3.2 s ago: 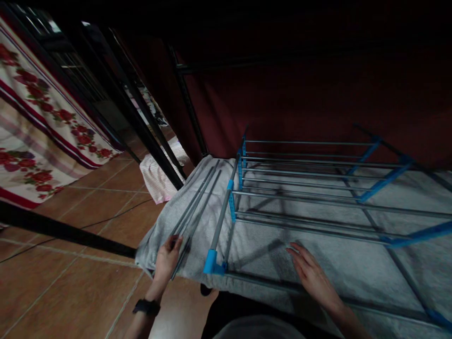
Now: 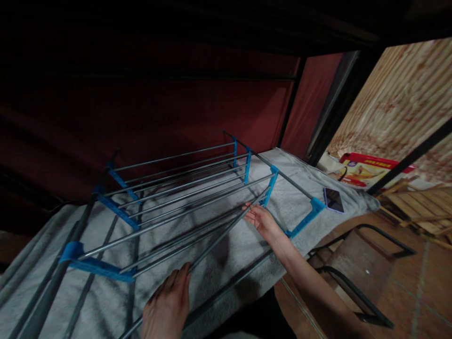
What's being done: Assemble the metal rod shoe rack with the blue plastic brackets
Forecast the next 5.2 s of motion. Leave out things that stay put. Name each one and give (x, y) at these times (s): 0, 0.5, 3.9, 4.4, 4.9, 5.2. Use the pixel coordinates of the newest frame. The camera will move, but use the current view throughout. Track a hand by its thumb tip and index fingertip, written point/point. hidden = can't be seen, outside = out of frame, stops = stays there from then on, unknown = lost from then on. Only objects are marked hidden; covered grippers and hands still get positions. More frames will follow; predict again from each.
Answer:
gray metal rod: (215, 241) (204, 236) hidden (202, 228) stops
left hand: (182, 279)/(188, 266) (175, 260)/(181, 248) unknown

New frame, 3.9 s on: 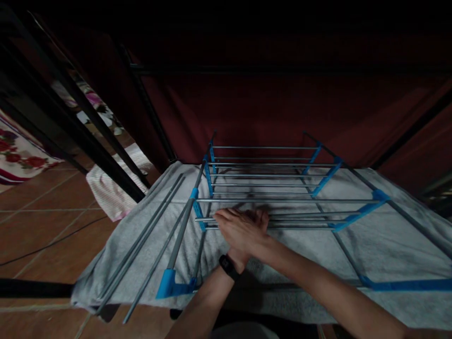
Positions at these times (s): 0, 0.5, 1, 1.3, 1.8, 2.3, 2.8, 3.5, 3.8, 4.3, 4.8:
gray metal rod: hidden (270, 218) (272, 218) (271, 217) (272, 214) (273, 215) (278, 213) (280, 212) (280, 212) (280, 212) (282, 215)

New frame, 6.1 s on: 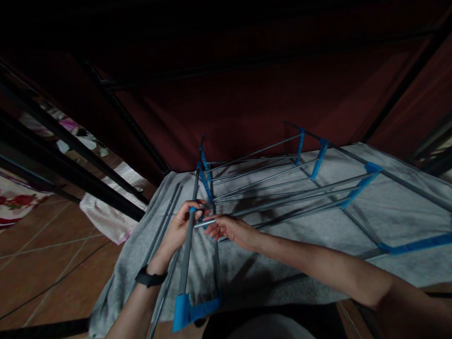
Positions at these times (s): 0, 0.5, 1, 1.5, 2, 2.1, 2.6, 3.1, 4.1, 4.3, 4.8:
gray metal rod: (286, 199) (286, 193) (285, 192) (283, 192) (284, 191) (285, 190) (286, 192) (288, 191) (289, 193) (289, 193) (277, 195)
left hand: (202, 212)/(200, 210) (201, 214)/(199, 213) (203, 216)/(202, 206) (201, 212)/(202, 207) (205, 214)/(196, 196) (206, 214)/(198, 197) (205, 212)/(198, 195) (207, 213)/(196, 192) (210, 213)/(200, 195) stops
right hand: (214, 220)/(203, 223) (215, 209)/(202, 212) (214, 204)/(203, 208) (208, 222)/(204, 234) (202, 213)/(199, 214) (202, 213)/(200, 216) (202, 215)/(200, 216) (207, 214)/(204, 215) stops

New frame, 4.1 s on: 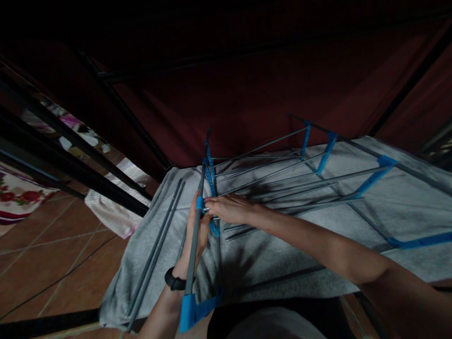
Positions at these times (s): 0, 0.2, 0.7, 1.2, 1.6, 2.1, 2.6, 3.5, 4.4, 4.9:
metal shoe rack with blue brackets: (278, 188) (278, 188) (271, 193) (270, 193) (274, 192) (268, 195) (269, 196) (269, 195) (271, 194) (276, 191)
gray metal rod: (294, 188) (293, 189) (287, 189) (290, 188) (284, 190) stops
gray metal rod: (298, 215) (298, 215) (298, 215) (298, 215) (298, 215) (298, 215) (294, 210) (289, 212) stops
left hand: (213, 209)/(203, 191) (214, 209)/(202, 191) (214, 208)/(202, 191) (214, 207)/(198, 190) (215, 206)/(211, 200) (215, 230)/(209, 224) (221, 237)/(218, 240) (220, 238)/(218, 230) stops
right hand: (211, 212)/(210, 215) (210, 212)/(209, 214) (209, 211)/(209, 213) (241, 216)/(230, 206) (374, 222)/(363, 216) (360, 217)/(363, 210) unknown

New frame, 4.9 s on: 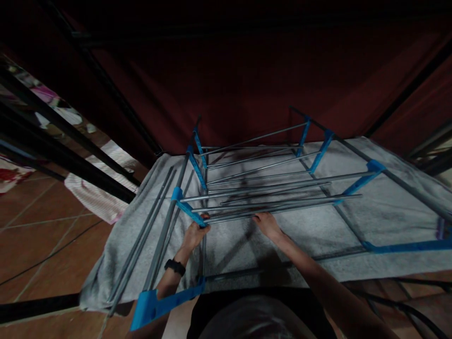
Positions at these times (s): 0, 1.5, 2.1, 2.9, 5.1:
metal shoe rack with blue brackets: (268, 186) (273, 186) (273, 185) hidden (259, 186)
gray metal rod: (281, 209) (277, 211) (276, 210) (275, 211) (272, 208)
right hand: (254, 219)/(250, 221) (255, 217)/(252, 221) (255, 216)/(251, 221) (254, 216)/(249, 218) (323, 218)/(318, 212)

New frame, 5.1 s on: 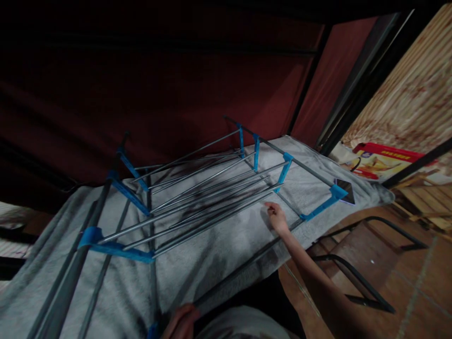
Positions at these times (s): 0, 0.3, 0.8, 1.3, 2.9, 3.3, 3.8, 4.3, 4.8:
gray metal rod: (222, 217) (222, 217) (227, 214) (226, 215) (226, 219) (226, 219) (225, 219) (233, 216) (234, 217)
right hand: (269, 210)/(265, 206) (287, 203)/(287, 195) (282, 200)/(280, 192) (280, 202)/(276, 197) (277, 205)/(274, 202) (276, 203)/(275, 198) (244, 225)/(234, 217) (193, 237)/(179, 235) (164, 245)/(161, 246)

